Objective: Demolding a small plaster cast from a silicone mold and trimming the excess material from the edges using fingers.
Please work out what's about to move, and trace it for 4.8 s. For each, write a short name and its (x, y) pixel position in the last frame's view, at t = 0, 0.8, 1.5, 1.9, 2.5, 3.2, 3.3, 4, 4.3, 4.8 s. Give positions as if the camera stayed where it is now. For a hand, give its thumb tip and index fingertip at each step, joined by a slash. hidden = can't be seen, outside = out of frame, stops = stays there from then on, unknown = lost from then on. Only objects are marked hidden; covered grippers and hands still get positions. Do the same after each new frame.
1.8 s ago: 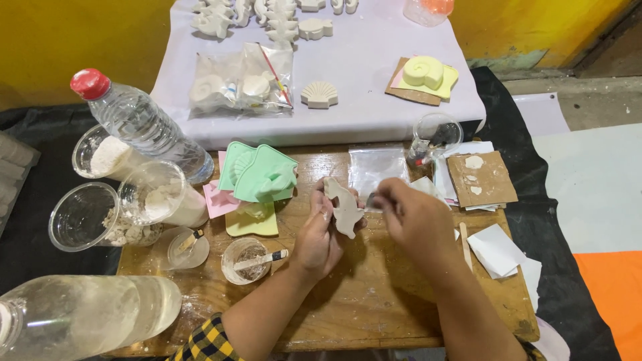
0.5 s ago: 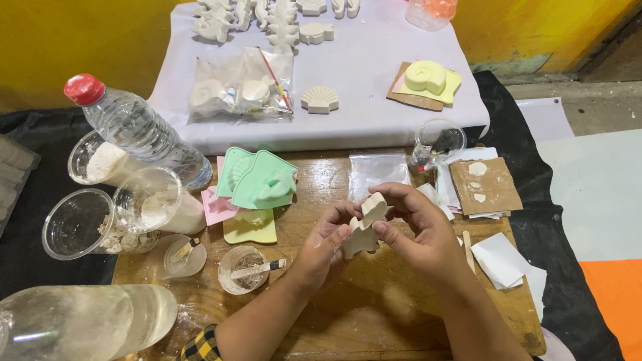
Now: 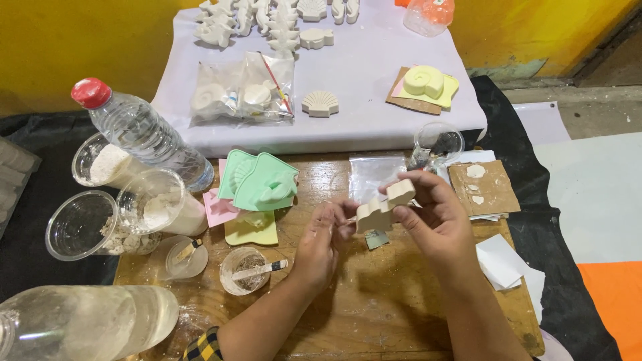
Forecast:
white plaster dolphin cast: (382, 209) (380, 213) (394, 212) (376, 218) (380, 216) (378, 226) (371, 227) (362, 223) (368, 227) (363, 215)
left hand: (326, 212)/(343, 223) (365, 245)/(368, 211) (348, 248)/(344, 255) (360, 247)/(348, 233) (360, 244)/(351, 245) (380, 272)/(358, 210) (377, 259)/(359, 214) (363, 244)/(348, 216) (363, 240)/(362, 215) (358, 236)/(349, 206)
right hand: (393, 212)/(397, 178) (394, 208)/(394, 179) (415, 203)/(414, 176) (395, 211)/(394, 183) (399, 210)/(398, 184) (392, 223)/(395, 195) (388, 225)/(391, 194) (369, 224)/(368, 223) (371, 224)/(376, 242) (394, 220)/(411, 210)

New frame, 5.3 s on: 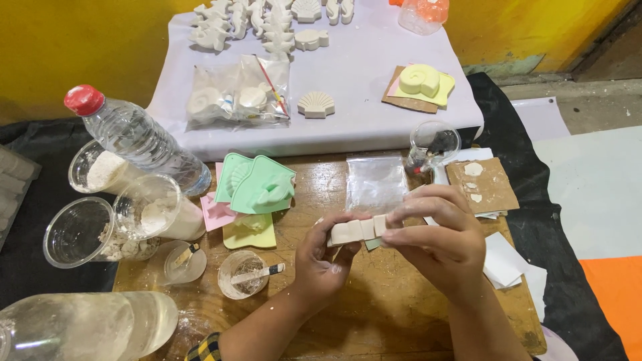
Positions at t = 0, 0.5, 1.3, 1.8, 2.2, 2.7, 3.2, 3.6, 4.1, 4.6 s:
left hand: (358, 245)/(355, 219) (353, 244)/(346, 214) (358, 242)/(350, 211) (354, 241)/(348, 212) (354, 243)/(348, 212) (355, 238)/(347, 209) (352, 239)/(347, 212) (351, 239)/(346, 213) (349, 240)/(343, 210) (350, 239)/(352, 210)
right hand: (385, 239)/(386, 236) (388, 227)/(391, 216) (389, 211)/(394, 201) (378, 219)/(374, 202) (386, 218)/(388, 219) (376, 217)/(384, 195) (413, 208)/(415, 212) (378, 222)/(379, 203) (451, 209)/(424, 226) (402, 205)/(406, 203)

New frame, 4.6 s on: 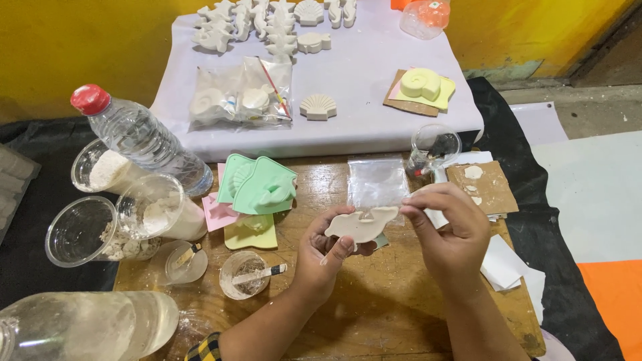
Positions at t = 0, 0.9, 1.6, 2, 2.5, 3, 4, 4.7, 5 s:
white plaster dolphin cast: (360, 225) (361, 224) (362, 223) (366, 226) (363, 230) (357, 226) (342, 204) (342, 214) (345, 215)
left hand: (351, 240)/(353, 212) (356, 244)/(350, 213) (356, 243)/(349, 210) (360, 245)/(355, 214) (364, 245)/(361, 216) (357, 239)/(359, 212) (322, 222)/(327, 196) (333, 234)/(328, 205) (339, 237)/(330, 210)
right hand: (403, 207)/(407, 205) (407, 218)/(418, 209) (397, 216)/(405, 204) (400, 213)/(400, 211) (383, 215)/(386, 216) (359, 234)/(369, 217) (381, 249)/(379, 249) (367, 263)/(347, 239) (379, 237)/(395, 167)

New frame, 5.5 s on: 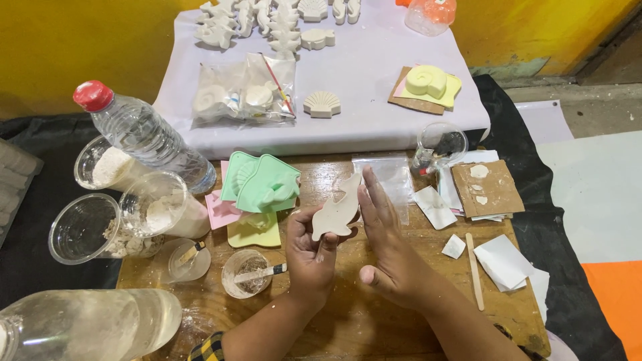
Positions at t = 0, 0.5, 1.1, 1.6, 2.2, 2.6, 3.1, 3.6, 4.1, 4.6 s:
white plaster dolphin cast: (337, 212) (351, 215) (358, 230) (355, 223) (363, 217) (369, 216) (367, 213) (364, 210) (367, 213) (359, 206)
left hand: (332, 235)/(323, 211) (341, 237)/(335, 209) (344, 248)/(344, 220) (333, 238)/(342, 215) (365, 251)/(354, 209) (365, 251)/(355, 217) (365, 251)/(354, 218) (355, 241)/(346, 210) (362, 249)/(355, 215) (347, 234)/(344, 207)
right hand: (362, 276)/(356, 190) (373, 233)/(394, 190) (387, 233)/(387, 213) (408, 217)/(408, 211) (370, 232)/(372, 224) (389, 231)/(391, 230) (369, 233)/(371, 232) (417, 228)/(408, 237) (370, 234)/(369, 231) (395, 214)/(396, 218)

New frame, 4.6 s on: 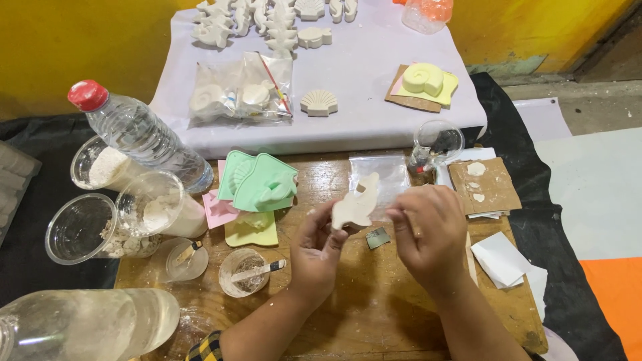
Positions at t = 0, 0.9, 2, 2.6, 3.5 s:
white plaster dolphin cast: (356, 205) (331, 218) (356, 230) (352, 223) (361, 223)
left hand: (344, 233)/(340, 206) (317, 220)/(332, 203) (347, 236)/(351, 214) (331, 227)/(341, 201) (344, 237)/(335, 214)
right hand: (391, 212)/(392, 216) (362, 270)/(331, 227) (373, 225)/(382, 223) (362, 239)/(366, 197) (368, 245)/(389, 193)

